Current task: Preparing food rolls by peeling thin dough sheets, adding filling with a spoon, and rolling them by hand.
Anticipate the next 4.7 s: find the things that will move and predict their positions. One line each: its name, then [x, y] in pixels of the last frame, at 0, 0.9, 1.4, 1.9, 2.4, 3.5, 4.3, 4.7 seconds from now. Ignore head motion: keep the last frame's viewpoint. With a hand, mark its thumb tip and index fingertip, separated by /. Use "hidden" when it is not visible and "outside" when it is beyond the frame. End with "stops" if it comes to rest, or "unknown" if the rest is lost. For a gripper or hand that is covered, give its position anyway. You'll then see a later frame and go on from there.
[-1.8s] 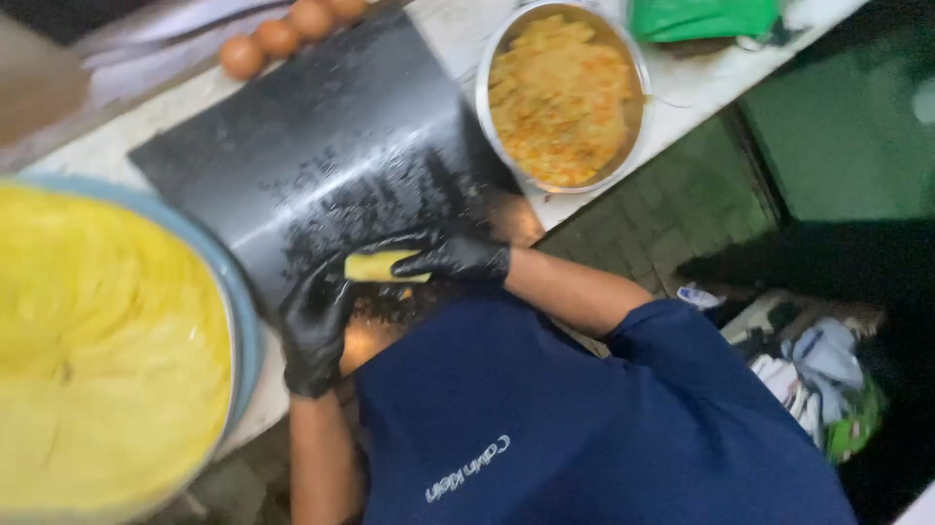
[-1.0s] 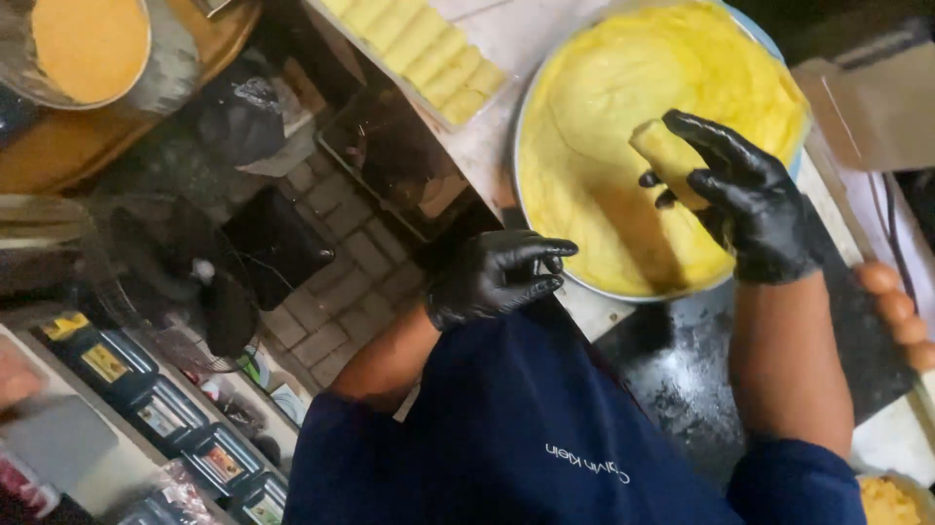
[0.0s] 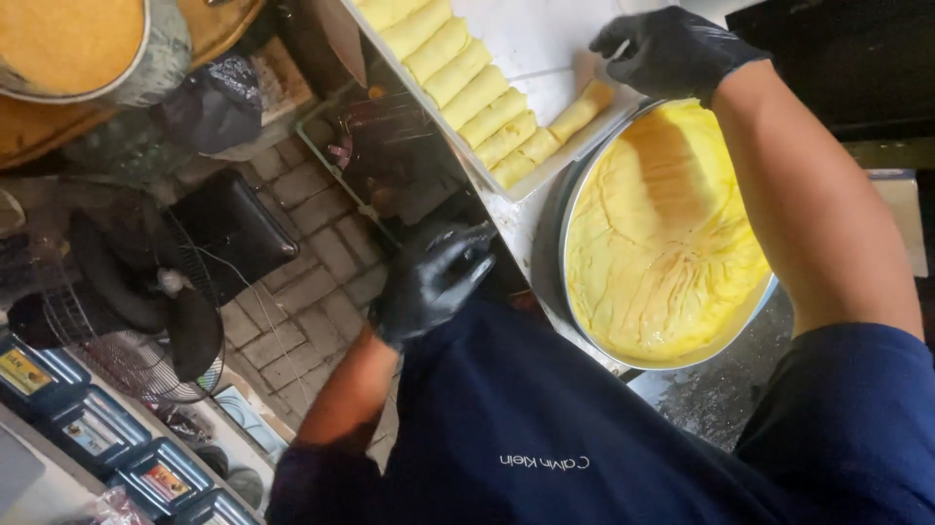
yellow filled roll: [581, 111] [599, 98] [596, 116] hidden hidden hidden hidden hidden
round yellow dough wrapper: hidden [202, 331] [274, 260] hidden hidden hidden hidden [791, 397]
left hand: [492, 254]/[496, 228] [587, 114]/[610, 108] [698, 158]/[703, 144] [700, 130]/[694, 126] [728, 142]/[705, 130] [700, 196]/[702, 190] [750, 303]/[758, 286] [835, 416]/[848, 399]

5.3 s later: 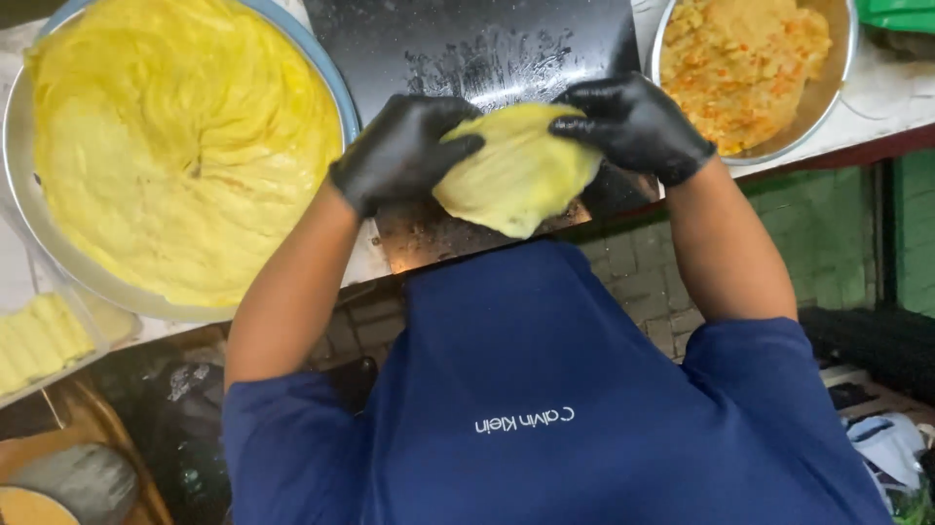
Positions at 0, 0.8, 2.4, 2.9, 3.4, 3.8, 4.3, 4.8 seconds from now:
round yellow dough wrapper: [517, 166] [491, 116] [482, 131] [488, 125] [488, 125] [488, 125] [487, 125] [493, 112]
left hand: [482, 133]/[489, 117] [466, 48]/[480, 42] [480, 222]/[483, 179] [498, 199]/[506, 175] [477, 188]/[480, 174] [454, 195]/[453, 175] [463, 178]/[474, 175] [482, 136]/[472, 150]
right hand: [550, 125]/[546, 106] [534, 122]/[530, 104] [716, 96]/[742, 44] [736, 27]/[723, 16] [681, 57]/[689, 22] [687, 60]/[701, 10] [690, 57]/[697, 28] [688, 58]/[692, 22]

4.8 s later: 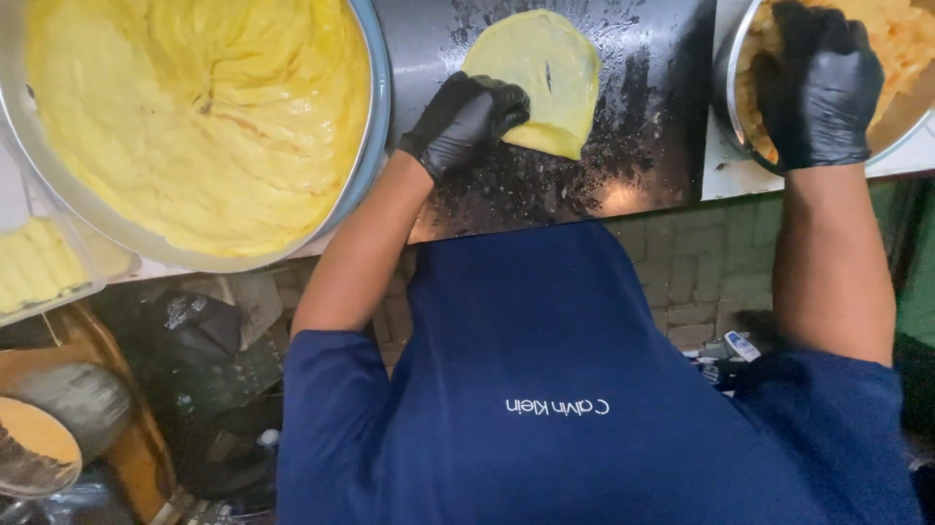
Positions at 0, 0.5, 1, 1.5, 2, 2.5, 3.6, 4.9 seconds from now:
portion of orange vegetable filling: hidden hidden hidden [524, 152] [537, 156] [564, 167] hidden [532, 147]
left hand: [525, 114]/[512, 128] [526, 172]/[515, 178] [505, 169]/[503, 156] [495, 167]/[504, 153] [534, 171]/[544, 153] [552, 173]/[565, 152] [550, 177]/[555, 166] [494, 146]/[497, 126]
right hand: [768, 56]/[784, 14] [770, 43]/[777, 21] [815, 44]/[852, 3] [524, 159]/[516, 136] [565, 165]/[563, 138] [565, 190]/[564, 161] [545, 197]/[552, 175] [877, 91]/[885, 83]

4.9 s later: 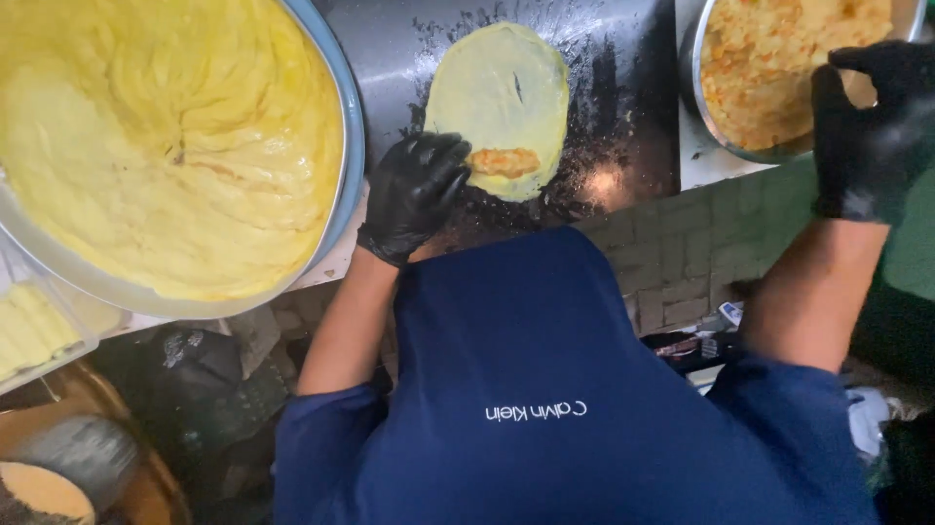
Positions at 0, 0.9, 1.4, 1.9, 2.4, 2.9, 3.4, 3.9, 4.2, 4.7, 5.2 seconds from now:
round yellow dough wrapper: [497, 108] [500, 97] [500, 84] [499, 87] [497, 99] [502, 93] [503, 91] [501, 87] [501, 85] [503, 80] [497, 70]
left hand: [466, 164]/[466, 145] [501, 167]/[489, 166] [504, 151]/[498, 135] [493, 144]/[490, 129] [447, 156]/[445, 158] [492, 165]/[486, 153] [493, 152]/[500, 125] [482, 96]/[448, 53] [501, 153]/[484, 108] [489, 106]/[484, 85] [494, 90]/[487, 49]
right hand: [832, 71]/[838, 63] [532, 161]/[537, 162] [512, 125]/[519, 108] [510, 161]/[508, 143] [542, 157]/[569, 160] [521, 159]/[536, 146] [516, 151]/[523, 125] [541, 121]/[569, 76] [521, 144]/[540, 99] [525, 105]/[526, 93] [507, 107]/[511, 68]

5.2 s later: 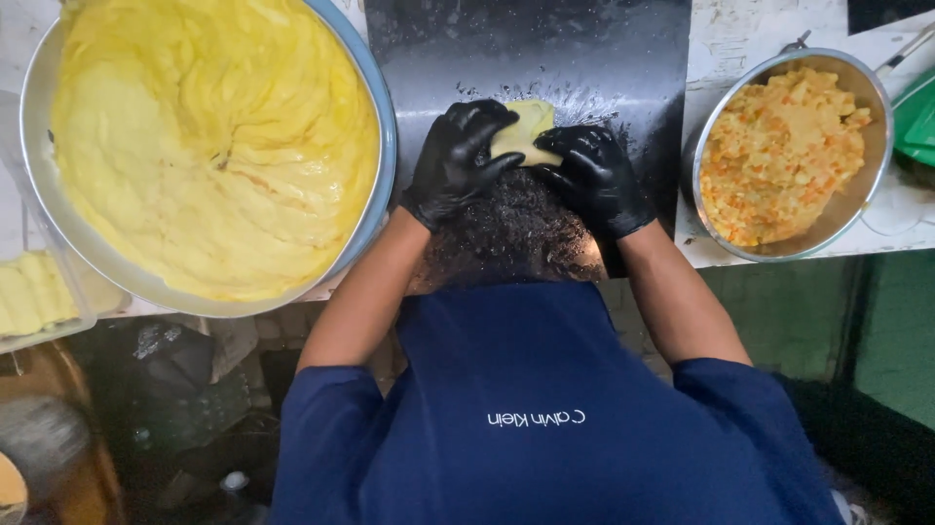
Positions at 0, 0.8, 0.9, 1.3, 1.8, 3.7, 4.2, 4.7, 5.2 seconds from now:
round yellow dough wrapper: [524, 134] [535, 127] [534, 121] [541, 96] [522, 172] hidden [28, 210] stops
torn yellow dough wrapper: hidden hidden hidden hidden hidden hidden hidden [38, 148] [15, 202]
left hand: [521, 153]/[521, 118] [534, 147]/[527, 116] [524, 136]/[521, 107] [527, 87]/[529, 67] [503, 164]/[509, 146] unknown
right hand: [530, 169]/[540, 138] [531, 147]/[537, 118] [531, 135]/[533, 114] [549, 103]/[560, 66] [520, 184]/[525, 133] [640, 353]/[658, 332] [77, 153]/[74, 142] [26, 160]/[24, 151] [62, 161]/[41, 132]

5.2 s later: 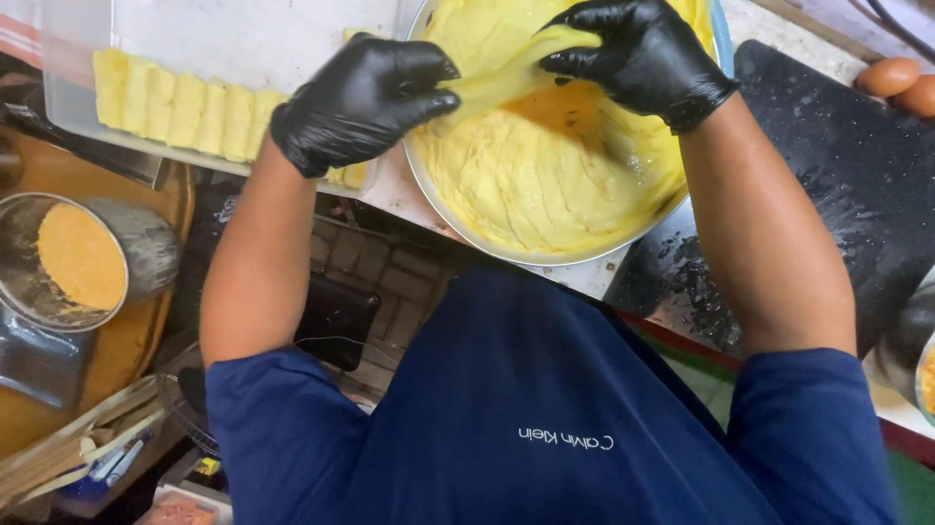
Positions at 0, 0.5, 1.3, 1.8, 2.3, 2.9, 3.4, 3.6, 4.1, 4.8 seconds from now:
torn yellow dough wrapper: [504, 80] [577, 71] [869, 238] [808, 243] [773, 268] stops
left hand: [460, 97]/[456, 93] [572, 22]/[560, 23] [896, 232]/[887, 229] [781, 257]/[772, 248] [741, 298]/[741, 286] [819, 331]/[826, 322] [875, 395]/outside [871, 396]/outside [862, 392]/outside [807, 313]/[829, 306]
right hand: [544, 63]/[543, 31] [588, 129]/[660, 41] outside [906, 314]/[904, 306] [803, 358]/[812, 348] outside outside outside outside [819, 313]/[820, 299]

